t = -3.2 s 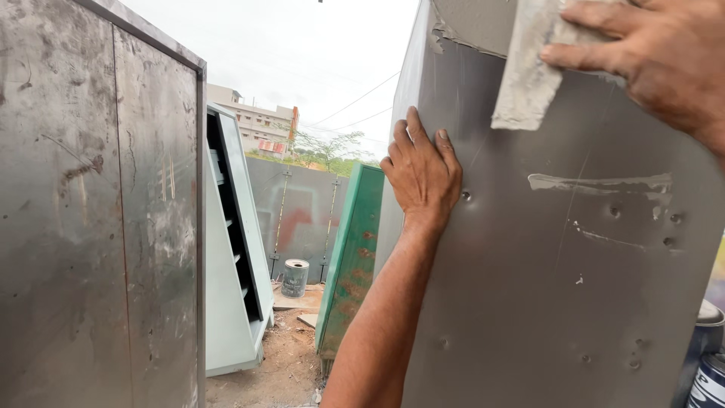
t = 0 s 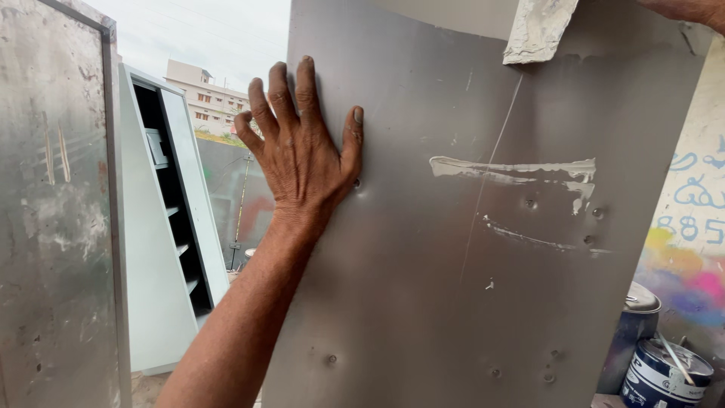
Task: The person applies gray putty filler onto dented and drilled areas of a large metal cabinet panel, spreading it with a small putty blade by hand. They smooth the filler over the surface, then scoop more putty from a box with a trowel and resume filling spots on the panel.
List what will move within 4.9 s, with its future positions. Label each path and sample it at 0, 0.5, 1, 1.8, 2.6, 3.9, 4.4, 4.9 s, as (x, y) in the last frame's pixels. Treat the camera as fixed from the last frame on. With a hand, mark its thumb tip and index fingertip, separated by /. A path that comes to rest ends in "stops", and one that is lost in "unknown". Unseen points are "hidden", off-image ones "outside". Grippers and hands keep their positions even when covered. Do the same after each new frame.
wide metal putty blade: hidden (685, 42) (676, 79) (660, 151) (613, 121) (409, 163) (535, 274) (376, 100)
left hand: (353, 114)/(301, 63) (328, 118)/(272, 69) (355, 111)/(295, 68) (386, 200)/(319, 137) (368, 202)/(297, 174) (343, 258)/(328, 252) (316, 212)/(322, 236) (326, 212)/(331, 245)

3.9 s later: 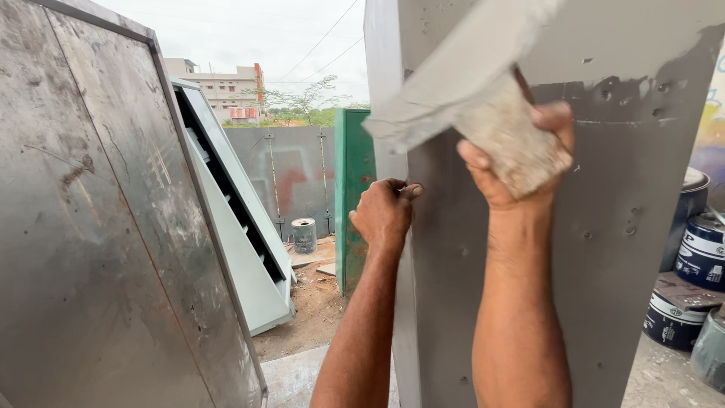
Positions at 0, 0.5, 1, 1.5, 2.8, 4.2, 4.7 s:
wide metal putty blade: (481, 85) (590, 161) (426, 39) hidden (696, 124) (653, 96) (587, 112)
left hand: (419, 187)/(402, 186) (387, 154)/(391, 175) (396, 151)/(402, 181) (395, 153)/(389, 175) (365, 154)/(345, 170) (410, 214)/(379, 212) (415, 220)/(383, 217)
right hand: (523, 116)/(483, 81) (590, 191)/(571, 146) (480, 21)/(443, 32) unknown

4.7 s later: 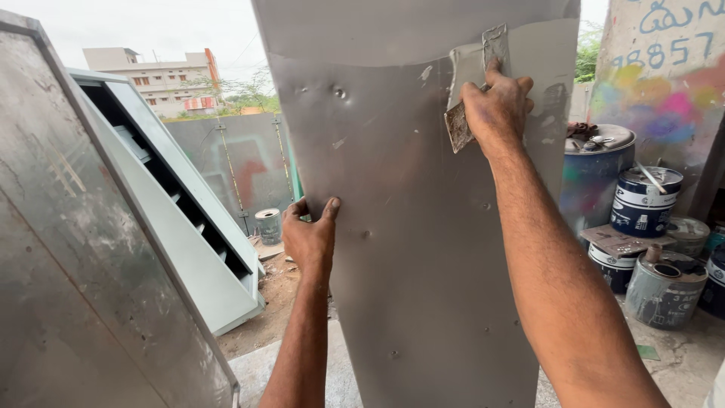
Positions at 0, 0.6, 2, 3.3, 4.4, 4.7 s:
wide metal putty blade: (485, 82) (351, 117) (329, 95) (474, 75) (500, 180) (498, 216)
left hand: (336, 202)/(307, 203) (334, 224)/(327, 196) (348, 193)/(310, 182) (380, 206)/(288, 173) (373, 209)/(286, 178) (362, 223)/(299, 184)
right hand: (468, 97)/(494, 65) (307, 124)/(346, 88) (368, 117)/(344, 134) (520, 84)/(484, 108) (500, 225)/(478, 199) (480, 262)/(472, 224)

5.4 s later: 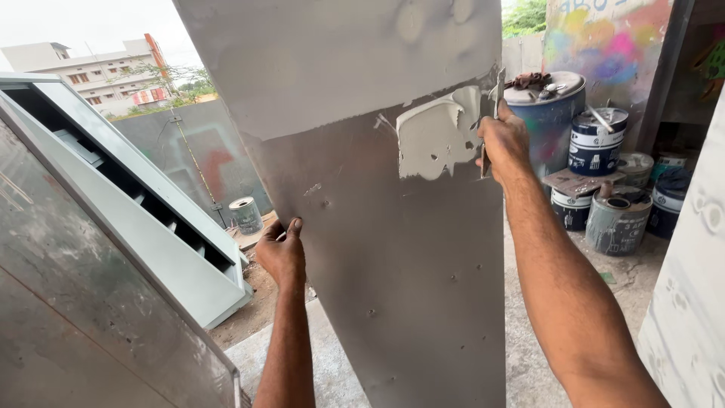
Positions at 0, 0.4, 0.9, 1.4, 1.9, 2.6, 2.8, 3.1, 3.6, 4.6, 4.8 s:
wide metal putty blade: (494, 122) (475, 111) (370, 157) (285, 182) (408, 242) (300, 165) (299, 164) (319, 159) (445, 119) (456, 164) (449, 189)
left hand: (299, 215)/(283, 213) (297, 219)/(285, 216) (304, 247)/(296, 216) (316, 261)/(310, 238) (299, 266)/(291, 243) (321, 232)/(307, 227) (323, 233)/(308, 228) (321, 237)/(300, 231) (355, 247)/(276, 247) (345, 252)/(266, 254) (346, 252)/(267, 256)
right hand: (480, 135)/(493, 102) (454, 127)/(478, 97) (340, 174)/(371, 139) (242, 200)/(276, 161) (427, 240)/(414, 226) (339, 195)/(313, 195) (335, 194)/(312, 192) (353, 185)/(334, 185) (481, 143)/(454, 151) (454, 206)/(435, 187) (434, 230)/(425, 199)

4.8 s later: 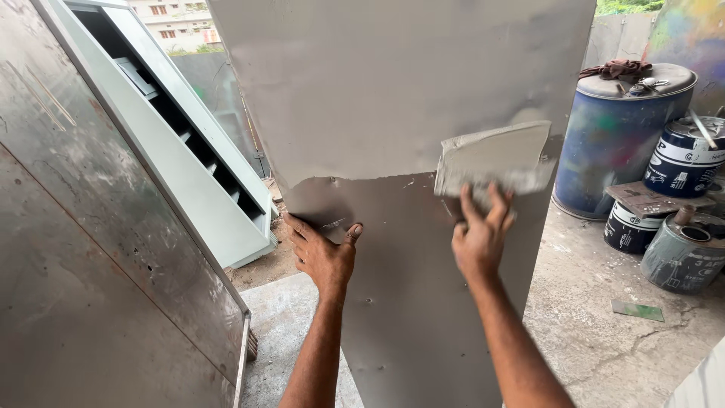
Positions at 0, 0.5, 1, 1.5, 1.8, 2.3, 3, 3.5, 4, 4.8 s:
wide metal putty blade: (493, 181) (506, 156) (536, 153) (446, 168) (382, 186) (313, 207) (497, 254) (556, 147) (447, 171) (318, 236)
left hand: (363, 229)/(282, 217) (364, 221)/(281, 215) (363, 221)/(286, 223) (335, 251)/(302, 231) (322, 273)/(315, 230) (335, 295)/(330, 252) (333, 237)/(320, 219) (325, 238)/(314, 225) (333, 252)/(324, 227) (320, 302)/(330, 273)
right hand: (465, 224)/(462, 188) (488, 182)/(501, 157) (520, 158)/(550, 131) (419, 184)/(456, 149) (351, 200)/(387, 168) (270, 218)/(309, 190) (488, 262)/(505, 234) (538, 159)/(566, 121) (430, 188)/(457, 148) (307, 259)/(329, 215)

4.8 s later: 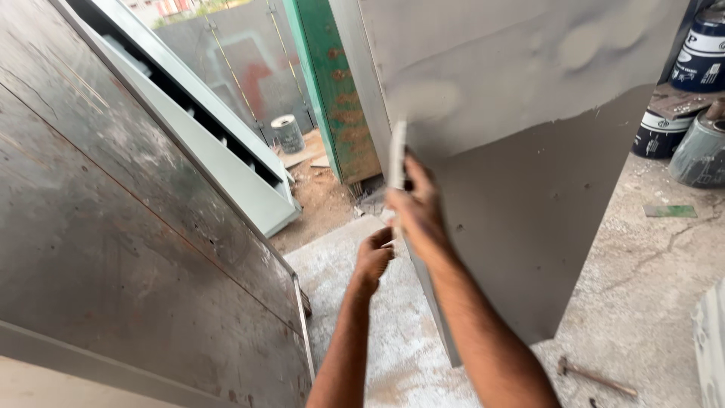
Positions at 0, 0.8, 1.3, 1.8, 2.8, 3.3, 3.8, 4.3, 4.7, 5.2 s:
wide metal putty blade: (398, 172) (563, 151) (586, 138) (588, 139) (485, 176) (411, 197) (494, 235) (622, 126) (565, 144) (448, 192)
left hand: (402, 239)/(402, 211) (401, 204)/(375, 187) (378, 186)/(355, 168) (374, 175)/(355, 152) (347, 158)/(366, 158) (366, 147)/(380, 153) (363, 152)/(381, 157) (360, 156)/(377, 161) (364, 154)/(376, 161) (354, 142)/(401, 159)
right hand: (393, 196)/(403, 150) (537, 178)/(539, 146) (568, 159)/(589, 133) (580, 148)/(601, 125) (465, 191)/(488, 156) (379, 204)/(412, 172) (482, 232)/(516, 207) (605, 136)/(635, 98) (552, 156)/(567, 124) (438, 209)/(454, 169)

